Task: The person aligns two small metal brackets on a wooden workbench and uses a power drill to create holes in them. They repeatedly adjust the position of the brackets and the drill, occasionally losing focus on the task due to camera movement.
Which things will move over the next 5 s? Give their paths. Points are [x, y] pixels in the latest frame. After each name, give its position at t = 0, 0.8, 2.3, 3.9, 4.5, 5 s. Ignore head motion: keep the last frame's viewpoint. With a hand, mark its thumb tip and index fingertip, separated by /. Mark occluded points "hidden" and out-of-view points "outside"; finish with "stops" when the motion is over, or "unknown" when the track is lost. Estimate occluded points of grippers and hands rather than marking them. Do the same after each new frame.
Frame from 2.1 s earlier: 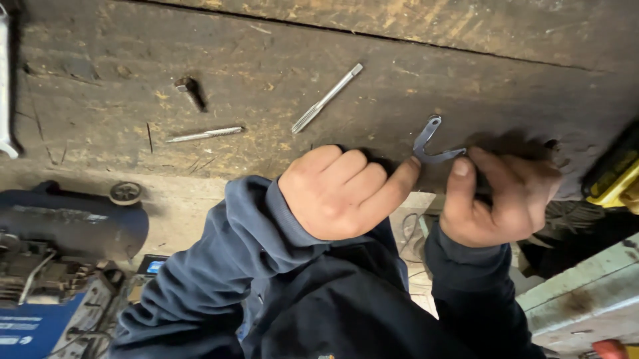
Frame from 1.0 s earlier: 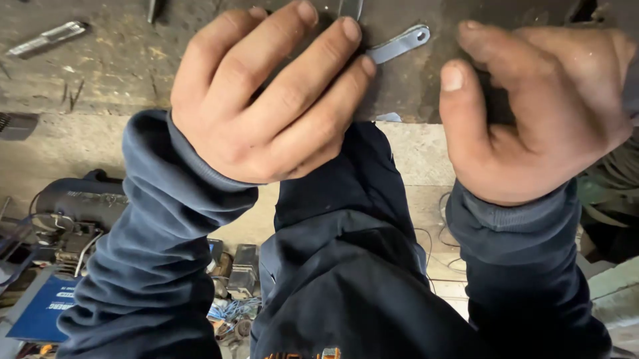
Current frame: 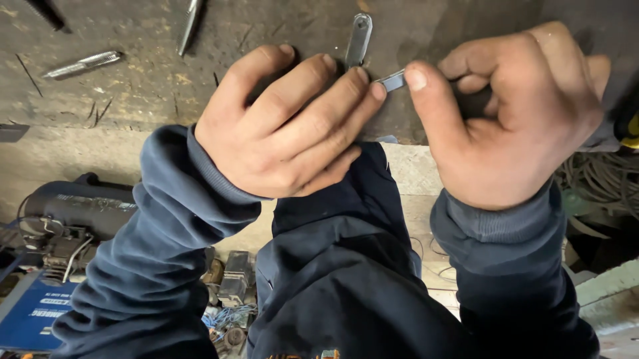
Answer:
V-shaped metal bracket: [371, 72] [366, 74] [372, 77] [338, 12] hidden hidden
yellow and black cordless drill: [630, 128] [630, 128] [630, 128] outside outside outside
left hand: [320, 136]/[355, 86] [352, 114]/[389, 93] [391, 100]/[363, 46] [298, 7]/outside [296, 27]/[298, 15] unknown
right hand: [429, 96]/[455, 94] [413, 82]/[446, 98] [414, 75]/[457, 74] outside outside unknown

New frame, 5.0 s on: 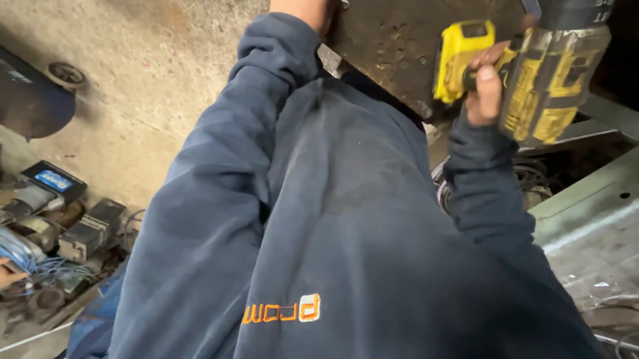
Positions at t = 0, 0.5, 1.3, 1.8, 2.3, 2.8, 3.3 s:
yellow and black cordless drill: [524, 72] [510, 90] hidden hidden hidden hidden hidden
right hand: [484, 72]/[503, 44] [471, 74]/[491, 52] [348, 42]/[367, 33] [346, 19]/[381, 16] [344, 15]/[376, 19] stops

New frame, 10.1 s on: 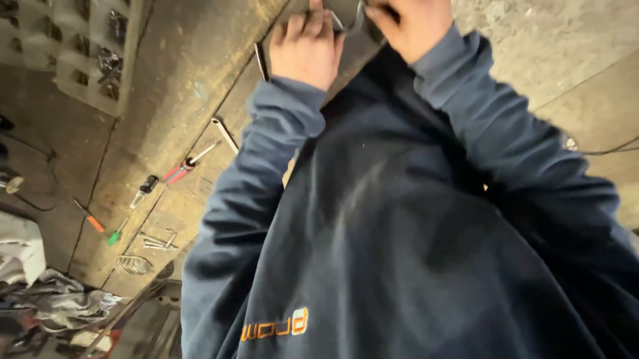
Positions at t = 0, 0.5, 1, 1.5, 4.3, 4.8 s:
V-shaped metal bracket: [349, 27] [349, 27] [347, 28] [343, 31] [341, 47] [349, 50]
right hand: [378, 14]/[376, 3] [364, 35]/[375, 11] [358, 39]/[368, 11] [358, 35]/[362, 11] [380, 31]/[374, 26] outside

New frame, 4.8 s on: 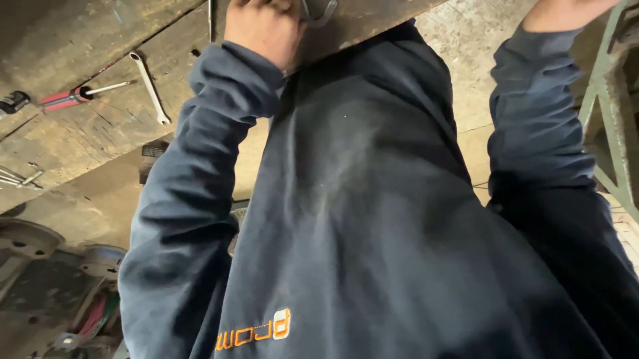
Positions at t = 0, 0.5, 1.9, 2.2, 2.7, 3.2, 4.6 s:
left hand: [300, 24]/[287, 9] [299, 34]/[287, 2] [312, 27]/[299, 1] [305, 20]/outside [319, 54]/[311, 27] [296, 47]/[299, 23] [311, 27]/[306, 17]

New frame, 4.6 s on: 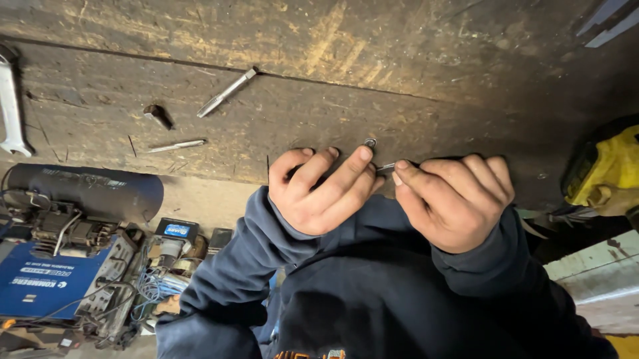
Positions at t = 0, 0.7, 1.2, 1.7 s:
left hand: [366, 170]/[369, 166] [372, 171]/[371, 169] [377, 176]/[370, 172] [375, 174]/[365, 179]

